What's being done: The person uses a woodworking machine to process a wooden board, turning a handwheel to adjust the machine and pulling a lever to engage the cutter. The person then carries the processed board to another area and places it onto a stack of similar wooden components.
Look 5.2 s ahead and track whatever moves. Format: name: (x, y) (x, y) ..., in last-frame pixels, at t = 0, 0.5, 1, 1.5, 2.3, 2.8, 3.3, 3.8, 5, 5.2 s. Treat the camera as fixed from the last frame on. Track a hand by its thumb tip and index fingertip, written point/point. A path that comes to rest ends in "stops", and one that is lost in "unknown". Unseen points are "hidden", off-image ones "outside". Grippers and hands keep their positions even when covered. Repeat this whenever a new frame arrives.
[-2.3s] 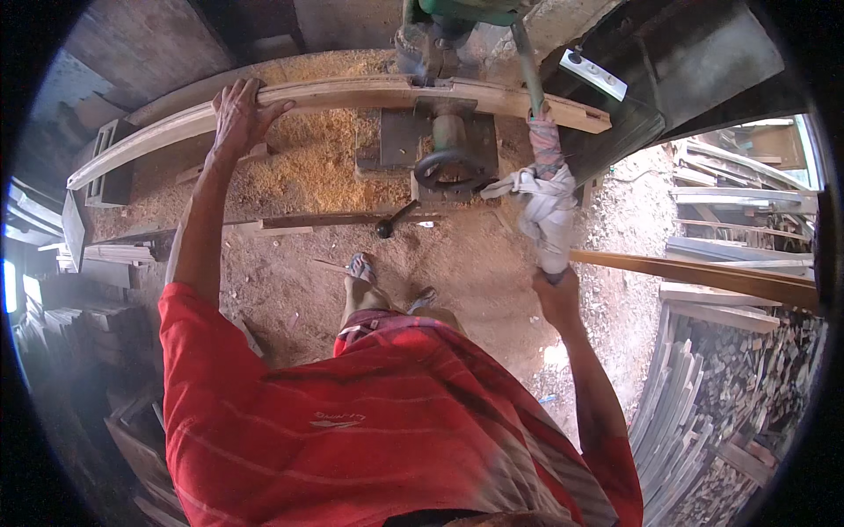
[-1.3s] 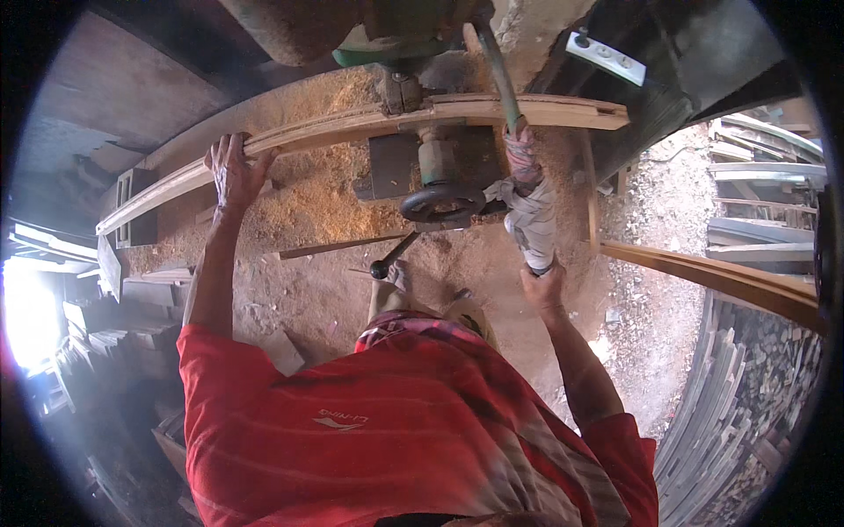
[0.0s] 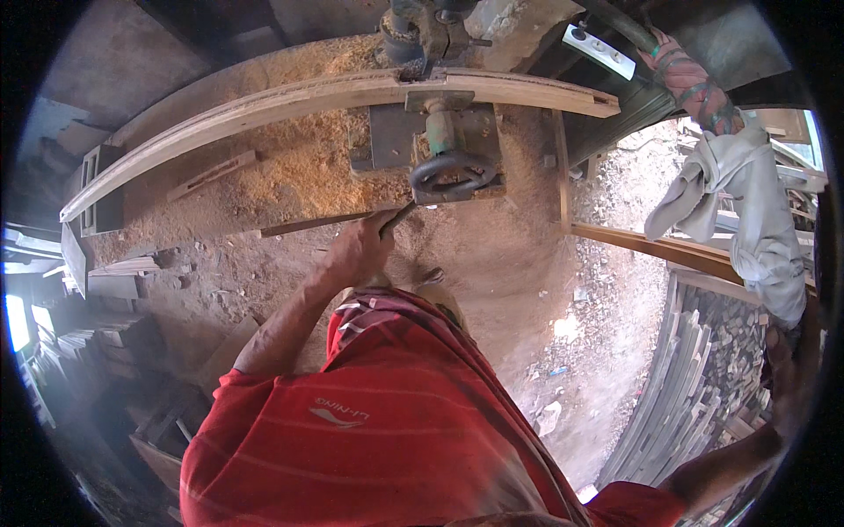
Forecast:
cloth-wrapped green lever: (733, 152) (711, 191) (767, 148) (770, 121) (769, 117) (785, 115) (774, 124) (762, 133) (725, 210) (713, 205)
left hand: (388, 235)/(396, 207) (383, 238)/(390, 218) (384, 238)/(390, 217) (465, 282)/(462, 242) (488, 182)/(490, 181) (499, 187)/(492, 181) (496, 181)/(496, 182) (420, 250)/(410, 228) (389, 240)/(384, 242) (386, 240)/(382, 238)
right hand: (771, 328)/(784, 280) (734, 344)/(758, 307) (792, 311)/(815, 277) (774, 326)/(797, 296) unknown

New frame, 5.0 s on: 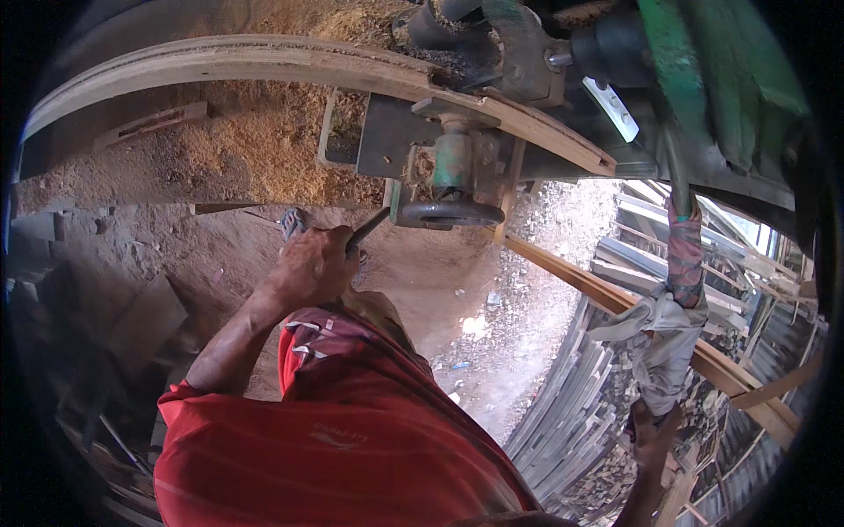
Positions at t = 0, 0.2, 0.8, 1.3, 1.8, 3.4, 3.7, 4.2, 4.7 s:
cloth-wrapped green lever: (681, 300) (674, 297) (661, 255) (590, 235) (533, 216) (506, 197) (504, 200) (516, 194) (483, 185)
left hand: (352, 251)/(342, 248) (349, 252)/(342, 246) (666, 434)/(671, 427) (653, 381)/(650, 376) (623, 370)/(615, 360) (532, 298)/(535, 292) (530, 305)/(538, 300) (550, 303)/(546, 297) (524, 281)/(524, 278)
right hand: (638, 402)/(652, 394) (629, 398)/(641, 389) (621, 401)/(628, 381) (558, 382)/(568, 359) (511, 346)/(516, 339) (472, 296)/(487, 275) (474, 298)/(487, 280) (466, 299)/(482, 274) (452, 268)/(456, 261)

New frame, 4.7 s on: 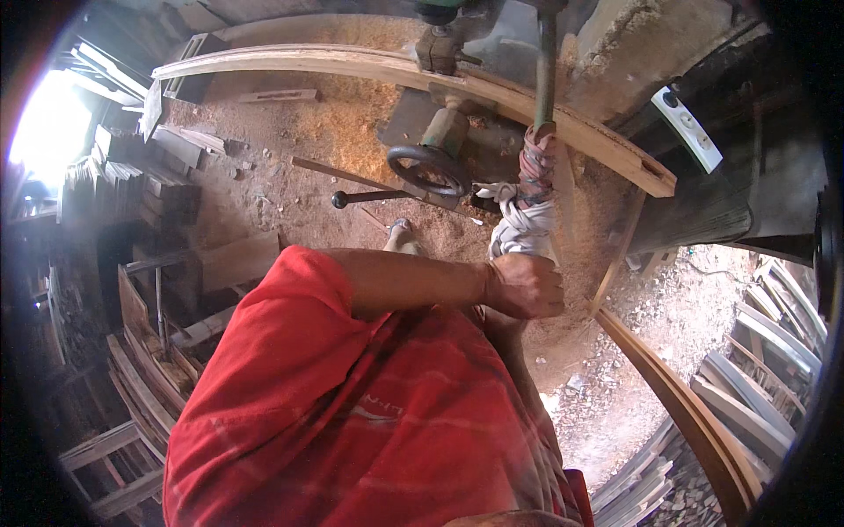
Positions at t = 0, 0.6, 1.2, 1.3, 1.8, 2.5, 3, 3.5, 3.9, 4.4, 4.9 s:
cloth-wrapped green lever: (533, 200) (523, 195) (552, 200) (573, 207) (768, 228) hidden (797, 259) (773, 269) (741, 279) (704, 313) (696, 325)
black ball-knob lever: (368, 196) (368, 196) (368, 196) (368, 196) (388, 193) (389, 196) (382, 193) stops
left hand: (545, 307)/(546, 303) (541, 306)/(543, 299) (521, 321)/(525, 308) (447, 275)/(444, 259) (378, 192)/(381, 185) (375, 197)/(384, 195) (370, 190)/(379, 189) (371, 190)/(376, 192) (371, 190)/(377, 190) (370, 193)/(377, 194) (367, 196)/(377, 193)
right hand: (497, 291)/(501, 285) (486, 287)/(500, 283) (508, 309)/(521, 299) (509, 343)/(526, 331) outside unknown

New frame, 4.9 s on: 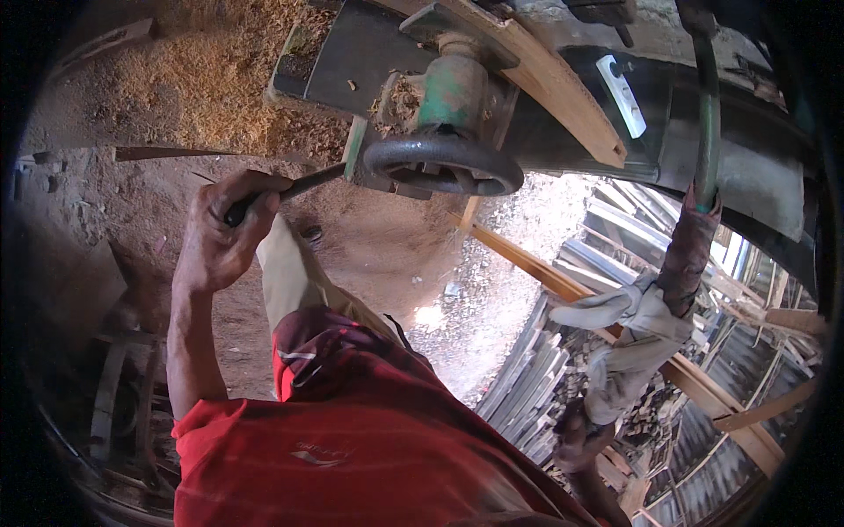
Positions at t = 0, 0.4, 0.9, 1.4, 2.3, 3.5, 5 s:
cloth-wrapped green lever: (666, 303) (610, 262) (586, 239) (525, 177) (495, 157) (700, 295) (686, 280)
black ball-knob lever: (293, 188) (301, 191) (303, 182) (312, 182) (304, 179) (297, 166) (312, 174)
left hand: (276, 199)/(285, 187) (279, 196)/(288, 185) (306, 193)/(282, 184) (303, 194)/(280, 184) (297, 190)/(272, 182) (287, 180)/(257, 175) (294, 184)/(268, 184)
right hand: (570, 417)/(576, 403) (524, 365)/(529, 351) (502, 338)/(504, 346) (453, 252)/(455, 256) (444, 236)/(448, 233) (643, 468)/(668, 404) (611, 432)/(634, 402)

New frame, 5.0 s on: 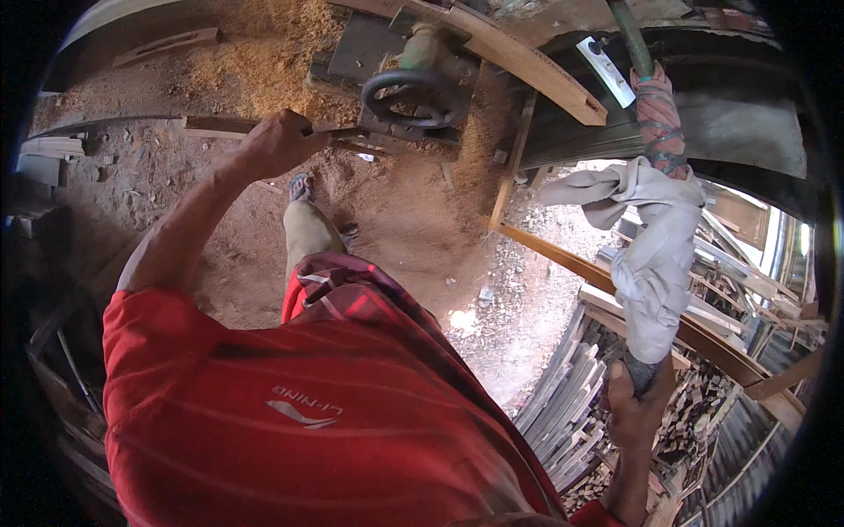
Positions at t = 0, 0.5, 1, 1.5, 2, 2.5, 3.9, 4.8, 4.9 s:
cloth-wrapped green lever: (666, 191) (654, 199) (647, 213) (705, 200) (630, 198) (609, 212) (495, 139) (476, 120) (489, 123)
right hand: (618, 369)/(642, 337) (603, 363)/(624, 333) (590, 358)/(616, 334) (685, 396)/(702, 347) (579, 358)/(589, 338) (536, 324)/(543, 315) (452, 205)/(458, 203) (446, 203)/(462, 197) (458, 219)/(470, 212)

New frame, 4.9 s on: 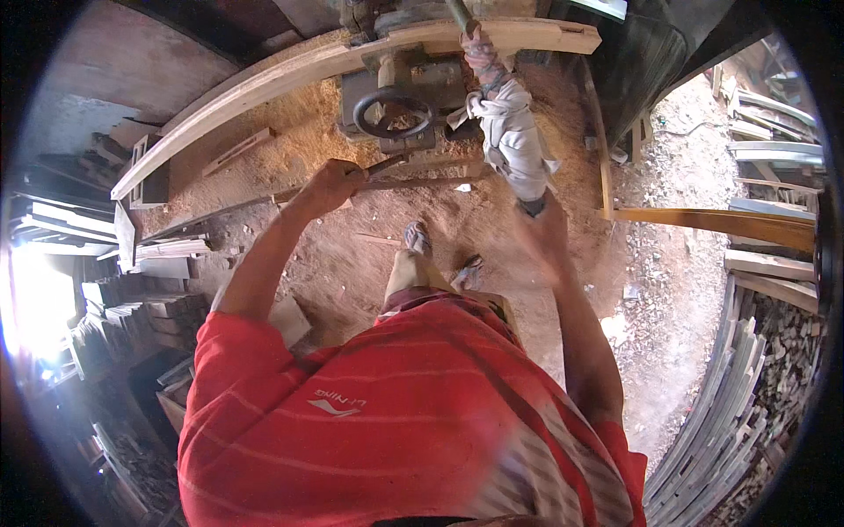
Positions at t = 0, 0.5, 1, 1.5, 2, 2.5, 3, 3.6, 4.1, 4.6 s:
cloth-wrapped green lever: (501, 105) (558, 109) (517, 125) (499, 119) (603, 99) (510, 135) (539, 121) (542, 139) (493, 119) (609, 89)
left hand: (363, 175)/(354, 189) (369, 189)/(364, 189) (377, 180)/(371, 185) (366, 178)/(365, 188) (378, 176)/(380, 177) (380, 186)/(376, 189) (375, 176)/(368, 181) (386, 180)/(382, 184) (386, 175)/(381, 181) (391, 168)/(388, 175)
right hand: (517, 206)/(531, 195) (579, 258)/(589, 242) (519, 219)/(528, 207) (509, 198)/(522, 182) (646, 280)/(669, 244) (512, 209)/(522, 194) (557, 248)/(567, 237) (544, 246)/(551, 238) (508, 195)/(520, 179) (688, 297)/(710, 245)

